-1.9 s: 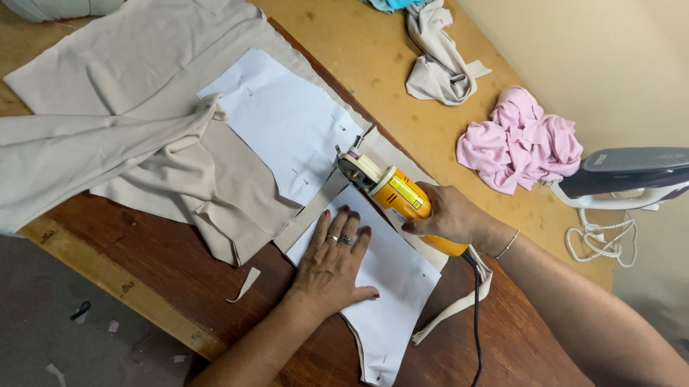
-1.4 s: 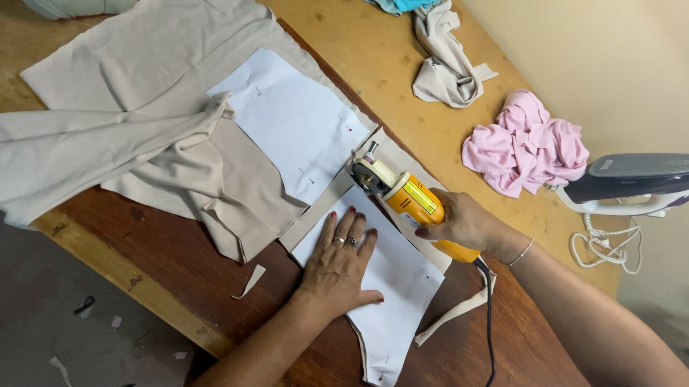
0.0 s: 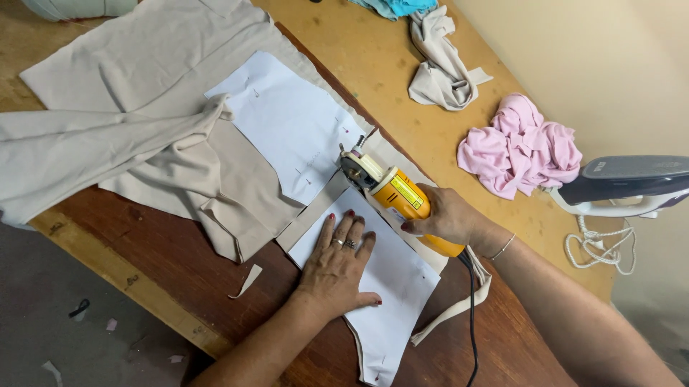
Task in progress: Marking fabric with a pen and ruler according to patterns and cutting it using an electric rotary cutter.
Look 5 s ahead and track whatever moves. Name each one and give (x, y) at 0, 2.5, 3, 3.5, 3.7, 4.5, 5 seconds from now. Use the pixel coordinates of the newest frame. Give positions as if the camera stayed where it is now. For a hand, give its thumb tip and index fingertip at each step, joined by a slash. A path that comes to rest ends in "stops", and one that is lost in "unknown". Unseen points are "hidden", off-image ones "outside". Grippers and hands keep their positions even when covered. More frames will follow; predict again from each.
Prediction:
yellow electric rotary cutter: (401, 197) (484, 358) (349, 295) (376, 273) (376, 266) (363, 229) (352, 219)
large beige fabric: (162, 118) (142, 83) (148, 98) (139, 104) (138, 116) (140, 113) (134, 109)
smaller paper pattern pinned to beige fabric: (371, 279) (412, 349) stops
left hand: (382, 300)/(372, 234) (167, 123)/(169, 113) (257, 270)/(282, 192) (248, 209)/(267, 203) (262, 216)/(262, 214) (264, 218)/(266, 219) (256, 213)/(259, 218)
right hand: (397, 228)/(403, 205) outside/(484, 383) (336, 339)/(339, 321) (374, 313)/(372, 288) (363, 298)/(377, 276) (363, 265)/(363, 236) (356, 256)/(353, 225)

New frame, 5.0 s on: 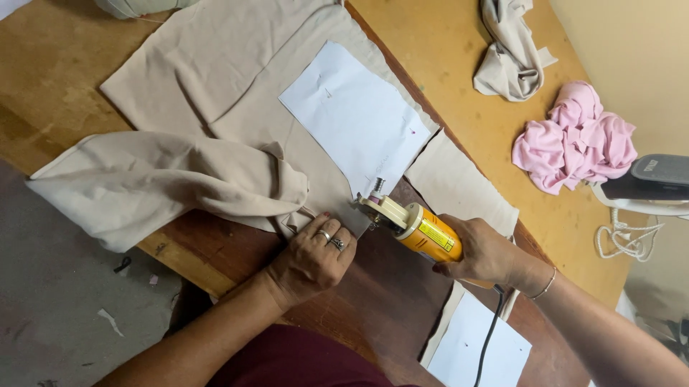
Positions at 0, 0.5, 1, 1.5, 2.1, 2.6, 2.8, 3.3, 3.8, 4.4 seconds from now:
yellow electric rotary cutter: (428, 234) (447, 248) (438, 296) (396, 282) (389, 268) (389, 243) (388, 232) (379, 201) (357, 167) (308, 115)
large beige fabric: (226, 129) (229, 129) (220, 134) (217, 138) (221, 138) (220, 138) (219, 137) (221, 143) (218, 141) (230, 164)
left hand: (349, 238)/(348, 239) (345, 240)/(345, 242) (327, 229)/(340, 233) (325, 215)/(319, 234) (318, 215)/(317, 233) (317, 212)/(312, 234) (315, 211)/(312, 231) (313, 211)/(311, 232) (311, 213)/(327, 209) (321, 239)/(326, 241)
right hand: (434, 274)/(427, 239) (448, 291)/(442, 256) (433, 328)/(429, 301) (378, 315)/(387, 295) (372, 299)/(379, 280) (371, 272)/(381, 254) (374, 263)/(385, 246) (367, 234)/(377, 210) (347, 204)/(358, 176) (297, 154)/(312, 135)

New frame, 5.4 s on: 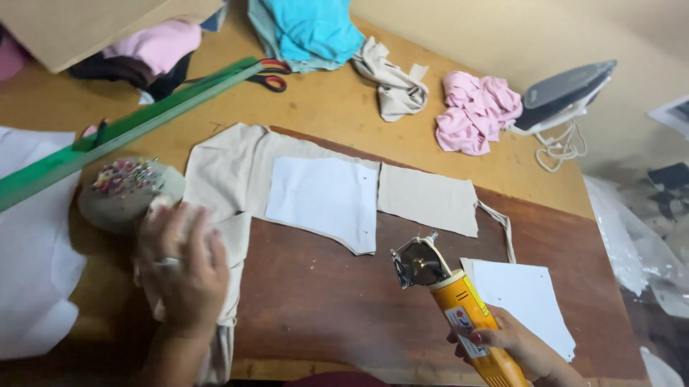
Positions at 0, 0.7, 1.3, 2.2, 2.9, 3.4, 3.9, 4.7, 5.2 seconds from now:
yellow electric rotary cutter: (463, 309) (507, 336) (516, 383) (477, 274) (453, 233) (441, 227) (430, 220) (409, 209) (398, 201)
large beige fabric: (215, 215) (194, 257) stops
larger paper pattern pinned to beige fabric: (325, 200) (333, 233) (325, 240) stops
rectangular beige offcut with trailing strip: (427, 199) (427, 199) (438, 211) (451, 194) stops
left hand: (207, 221)/(194, 203) (362, 284)/(369, 296) (459, 253)/(446, 214) (388, 265)/(386, 222) (383, 268)/(373, 231) (380, 269)/(374, 230) (377, 269)/(373, 228) unknown
right hand: (471, 334)/(454, 320) (515, 362)/(493, 345) outside (476, 303)/(476, 289) (457, 256)/(451, 240) (447, 250)/(439, 233) (436, 245)/(428, 226) (414, 233)/(407, 213) (403, 226)/(399, 208)

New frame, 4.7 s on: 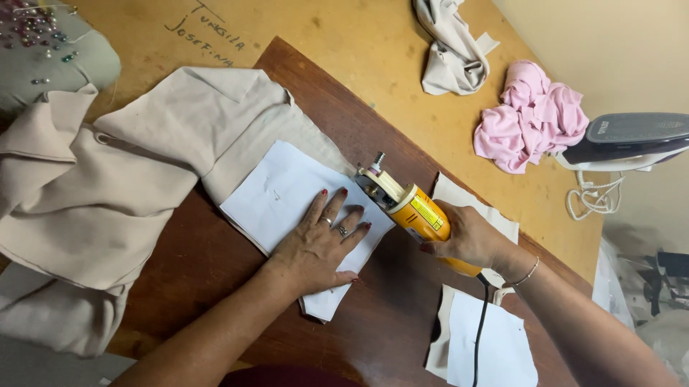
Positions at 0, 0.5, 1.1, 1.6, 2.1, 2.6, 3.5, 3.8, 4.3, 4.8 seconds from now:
yellow electric rotary cutter: (422, 218) (413, 204) (413, 204) (395, 189) (356, 156) (371, 133) (425, 379) (279, 383) (149, 332) (125, 312)
large beige fabric: (129, 177) (129, 177) (129, 177) (129, 177) (129, 177) (129, 177) (130, 165) (138, 174) (143, 178) (156, 178)
right hand: (418, 251)/(417, 221) (408, 238)/(410, 211) (409, 239)/(413, 212) (387, 224)/(393, 198) (345, 191)/(357, 167) (385, 170)/(386, 148) outside outside (93, 360)/(135, 344) (72, 325)/(102, 333)

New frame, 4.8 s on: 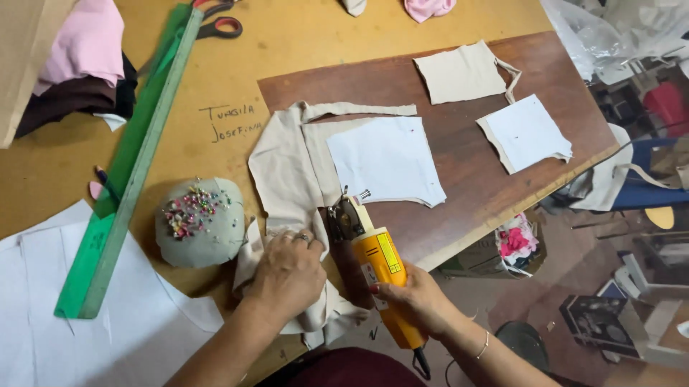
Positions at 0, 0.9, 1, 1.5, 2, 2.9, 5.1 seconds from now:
yellow electric rotary cutter: (380, 264) (369, 272) (362, 264) (358, 246) (348, 222) (325, 152) (603, 226)
large beige fabric: (289, 220) (291, 201) (290, 200) (290, 197) (291, 194) (292, 190) (301, 32)
left hand: (315, 254)/(314, 252) (304, 252)/(303, 244) (300, 252)/(300, 244) (299, 253)/(299, 244) (301, 252)/(300, 242) (304, 251)/(306, 242) (355, 35)/(340, 14)
right hand: (372, 285)/(379, 282) (357, 298)/(375, 293) (352, 291)/(367, 287) (347, 273)/(362, 269) (337, 246)/(352, 246) (315, 169)/(332, 173) (607, 245)/(571, 234)

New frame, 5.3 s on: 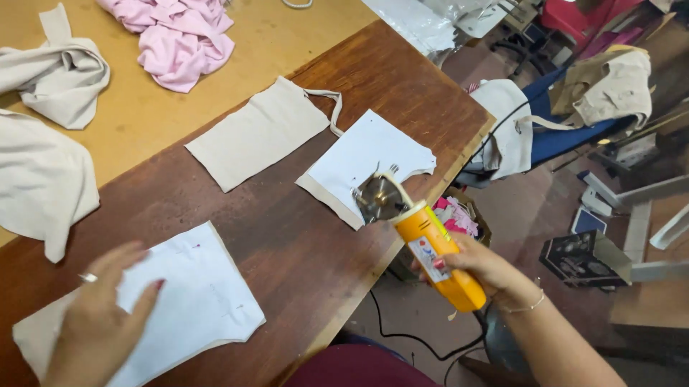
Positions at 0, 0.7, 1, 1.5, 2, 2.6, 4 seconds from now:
yellow electric rotary cutter: (427, 239) (406, 73) (394, 84) (393, 92) (395, 102) stops
smaller paper pattern pinned to beige fabric: (364, 161) (366, 166) (366, 173) (330, 227) (265, 306) (288, 272) (313, 212)
left hand: (150, 280)/(137, 250) (341, 187)/(317, 200) (351, 188)/(340, 197) (316, 262)/(309, 278) (242, 351)/(230, 359) (211, 369)/(203, 341) (290, 260)/(272, 238)
right hand: (442, 262)/(418, 254) (408, 97)/(423, 83) (397, 106)/(411, 79) (393, 114)/(406, 88) (306, 198)/(288, 186) (293, 248)/(286, 222) (290, 230)/(293, 226)

